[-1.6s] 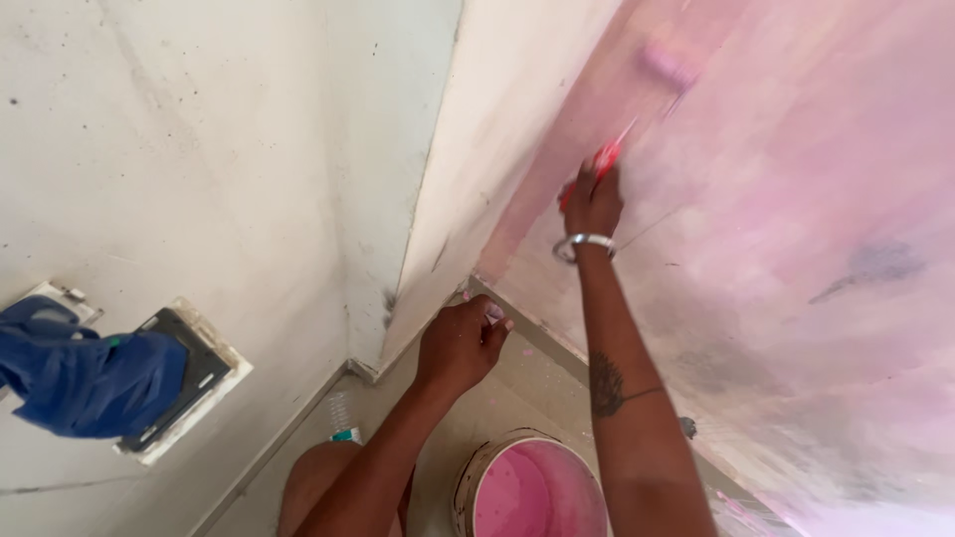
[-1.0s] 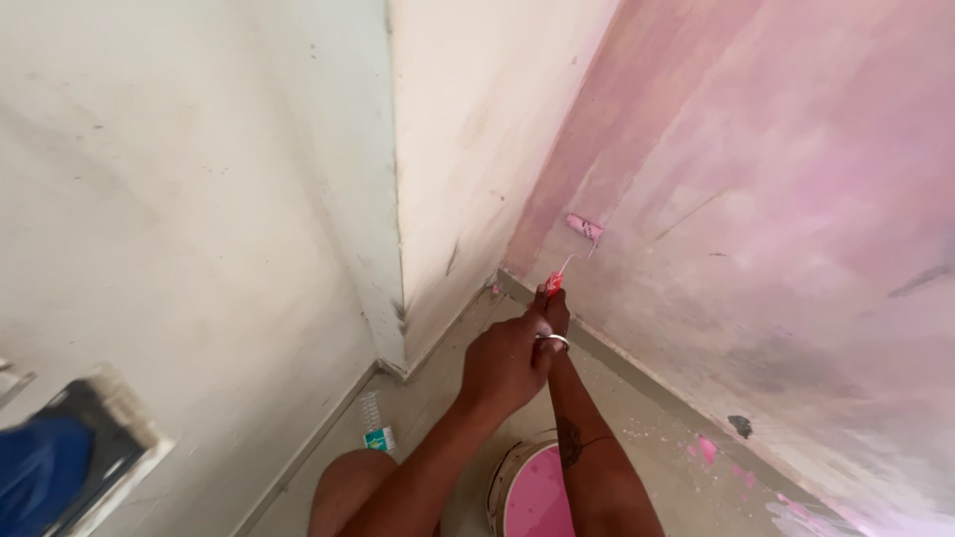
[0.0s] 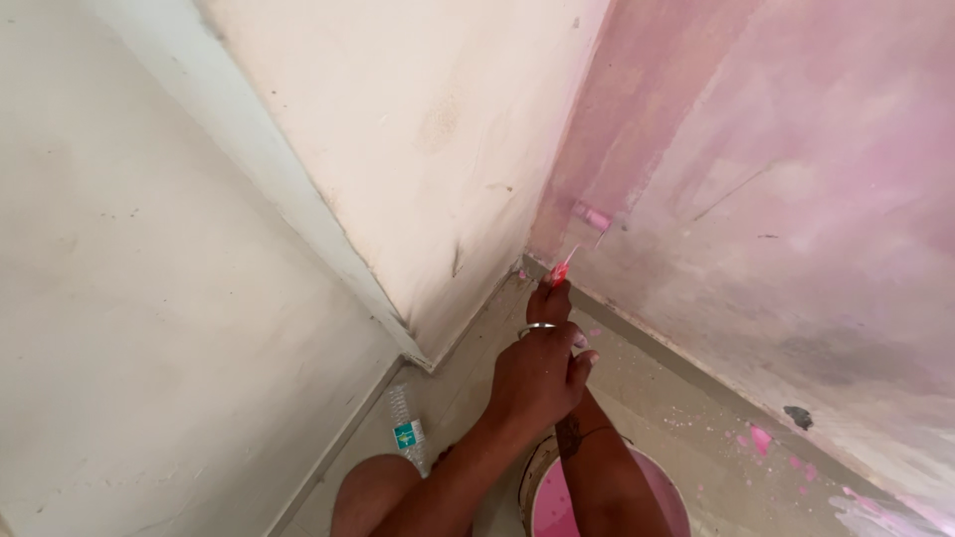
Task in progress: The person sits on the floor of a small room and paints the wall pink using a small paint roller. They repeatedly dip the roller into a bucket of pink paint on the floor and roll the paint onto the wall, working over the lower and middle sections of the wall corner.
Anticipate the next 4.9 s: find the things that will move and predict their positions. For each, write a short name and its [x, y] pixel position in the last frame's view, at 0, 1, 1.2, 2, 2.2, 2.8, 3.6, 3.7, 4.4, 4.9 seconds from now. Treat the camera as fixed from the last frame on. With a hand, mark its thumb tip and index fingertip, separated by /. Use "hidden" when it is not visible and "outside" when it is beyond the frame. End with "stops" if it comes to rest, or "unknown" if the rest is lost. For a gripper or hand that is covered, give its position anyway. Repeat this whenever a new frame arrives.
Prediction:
small paint roller with red handle: [575, 249] [576, 258] [565, 289] [559, 283] [565, 282] [557, 296] [544, 301] [546, 299] [643, 251] [680, 444]
left hand: [591, 359]/[575, 348] [581, 365]/[564, 354] [578, 367]/[561, 355] [579, 381]/[564, 366] [581, 385]/[565, 377] [594, 398]/[577, 382] [589, 397]/[568, 384] [586, 391]/[562, 381] [537, 334]/[520, 325] [560, 354]/[548, 346]
right hand: [552, 262]/[561, 268] [552, 271]/[562, 278] [539, 302]/[546, 314] [534, 292]/[544, 301] [540, 291]/[551, 300] [527, 303]/[527, 315] [523, 304]/[511, 316] [528, 304]/[515, 317] [651, 246]/[629, 263] [712, 491]/[686, 498]

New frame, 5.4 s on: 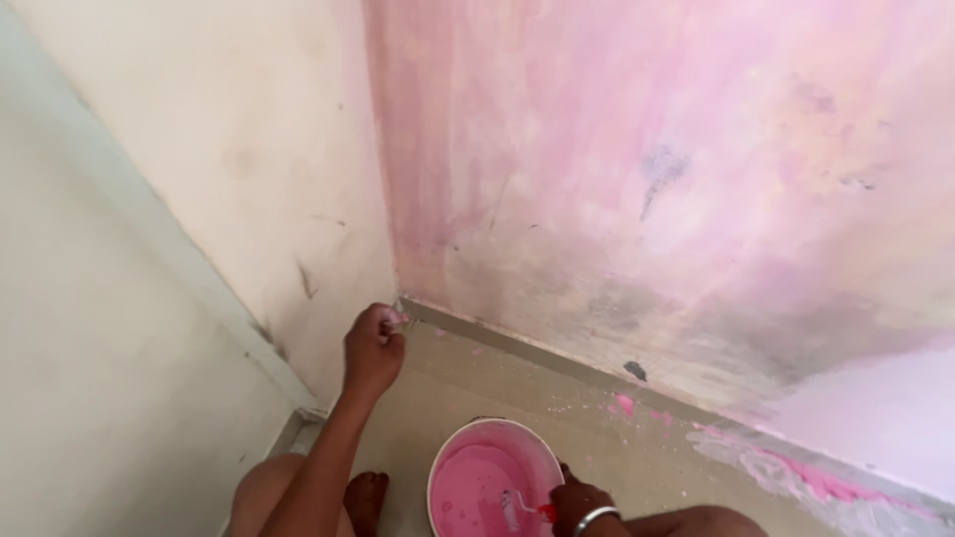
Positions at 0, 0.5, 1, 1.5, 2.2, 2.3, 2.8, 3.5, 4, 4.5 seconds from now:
small paint roller with red handle: [527, 509] [509, 481] [506, 449] [522, 481] [509, 492] [515, 490] [490, 512] [509, 493] [498, 490] [488, 487]
left hand: [394, 335]/[394, 320] [419, 343]/[420, 316] [413, 340]/[417, 311] [414, 348]/[404, 326] [420, 335]/[404, 322] [434, 334]/[419, 325] [444, 339]/[432, 328] [461, 321]/[454, 330] [490, 348]/[472, 334] [481, 338]/[460, 328]
right hand: [559, 525]/[556, 503] [533, 507]/[519, 476] [521, 471]/[513, 454] [523, 501]/[523, 496] [540, 514]/[529, 470] [552, 513]/[538, 470] [494, 515]/[489, 499] [509, 495]/[522, 491] [461, 512]/[466, 494] [484, 488]/[489, 473]

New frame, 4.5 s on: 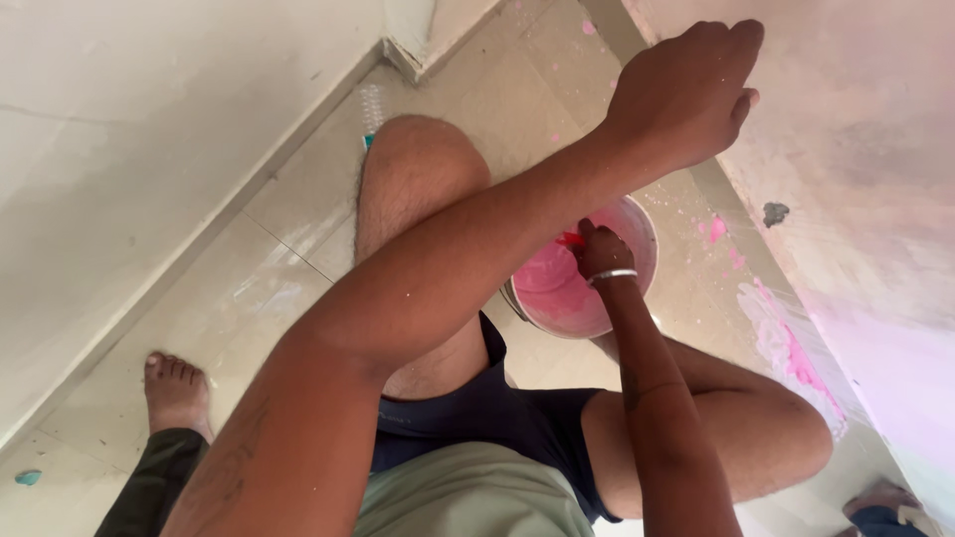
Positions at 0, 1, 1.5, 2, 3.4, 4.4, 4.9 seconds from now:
small paint roller with red handle: [567, 240] [563, 235] [591, 238] [592, 244] [596, 264] [616, 302] [630, 296]
left hand: [747, 96]/[730, 60] [727, 116]/[712, 94] [720, 127]/[714, 100] [718, 136]/[703, 112] [614, 194]/[620, 192] [586, 195]/[590, 190] [584, 203]/[578, 196]
right hand: [564, 240]/[575, 228] [554, 235]/[569, 221] [584, 254]/[582, 247] [567, 278]/[575, 262] [607, 284]/[620, 269] [651, 327]/[651, 304] [657, 325]/[661, 303]

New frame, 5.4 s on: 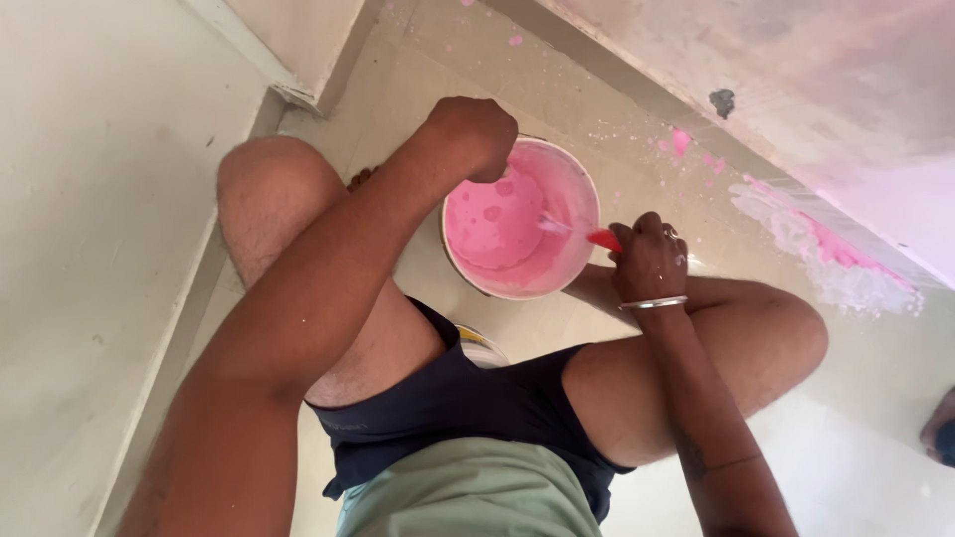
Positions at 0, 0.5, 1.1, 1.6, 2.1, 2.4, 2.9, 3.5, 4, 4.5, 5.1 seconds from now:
small paint roller with red handle: [579, 233] [575, 222] [563, 219] [563, 221] [558, 224] [563, 226] [555, 216] [560, 210] [564, 213] [557, 220] [584, 136]
left hand: [492, 173]/[482, 158] [478, 165]/[470, 153] [475, 151]/[479, 148] [483, 149]/[485, 143] [552, 107]/[551, 55] [533, 68]/outside [495, 169]/[477, 155] [490, 163]/[476, 141] [481, 148]/[466, 126] [470, 150]/[452, 113] [468, 163]/[455, 126]
right hand: [616, 253]/[613, 235] [615, 247]/[614, 224] [602, 244]/[602, 217] [604, 245]/[605, 223] [595, 245]/[595, 224] [598, 246]/[598, 223] [593, 235]/[580, 213] [594, 231]/[585, 210] [589, 225]/[584, 208] [595, 233]/[585, 218] [622, 188]/[610, 180]

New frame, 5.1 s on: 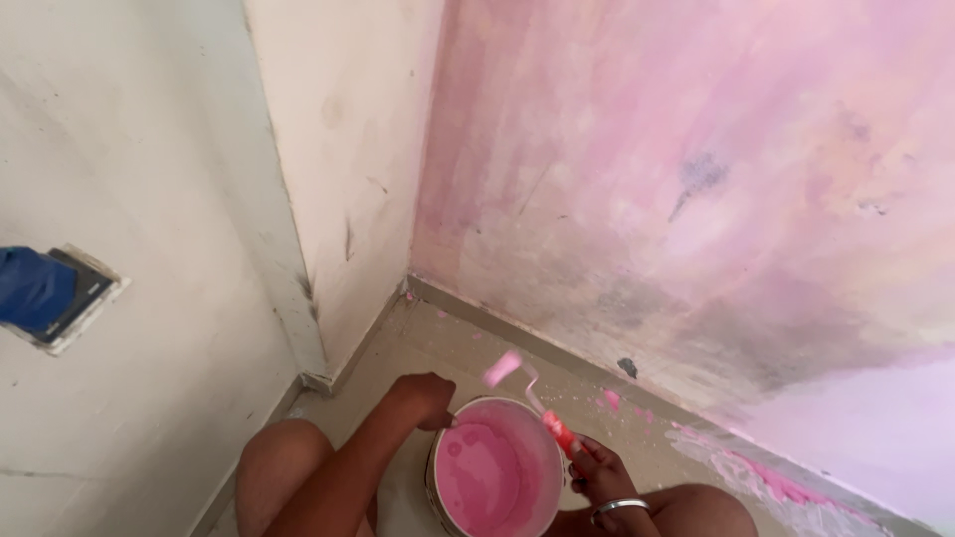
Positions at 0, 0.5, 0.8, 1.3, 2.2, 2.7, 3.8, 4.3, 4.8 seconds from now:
small paint roller with red handle: [536, 403] [605, 164] [640, 21] [569, 169] [536, 202] [495, 272] [476, 298] [484, 234] [471, 293]
left hand: [451, 427]/[440, 400] [442, 423]/[423, 414] [457, 425]/[443, 412] [457, 420]/[442, 402] [454, 425]/[439, 409] [457, 431]/[442, 418] [453, 435]/[441, 428] [453, 432]/[445, 425] [456, 424]/[456, 422]
right hand: [572, 440]/[562, 436] [621, 233]/[598, 231] [622, 102]/[630, 74] [547, 221]/[541, 221] [510, 233]/[507, 228] [475, 294]/[472, 295] [458, 320]/[457, 324] [466, 262]/[469, 258] [454, 315]/[459, 321]

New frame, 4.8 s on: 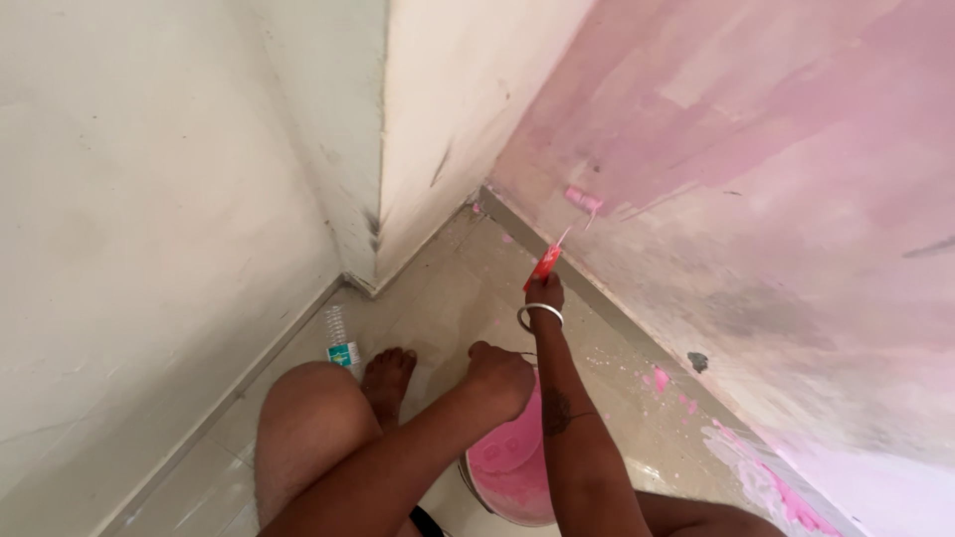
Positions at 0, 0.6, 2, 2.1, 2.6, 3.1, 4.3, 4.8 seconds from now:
small paint roller with red handle: [563, 239] [566, 205] [718, 120] [673, 162] [757, 74] outside outside [873, 34]
left hand: [509, 397]/[508, 391] [505, 394]/[504, 392] [500, 399]/[500, 382] [506, 404]/[503, 386] [512, 400]/[498, 377] [499, 390]/[487, 366] [500, 393]/[486, 370] [508, 398]/[494, 371]
right hand: [535, 260]/[537, 267] [535, 232]/[538, 237] [658, 169]/[655, 189] [624, 201]/[623, 222] [686, 145]/[683, 177] outside outside [766, 113]/[756, 140]

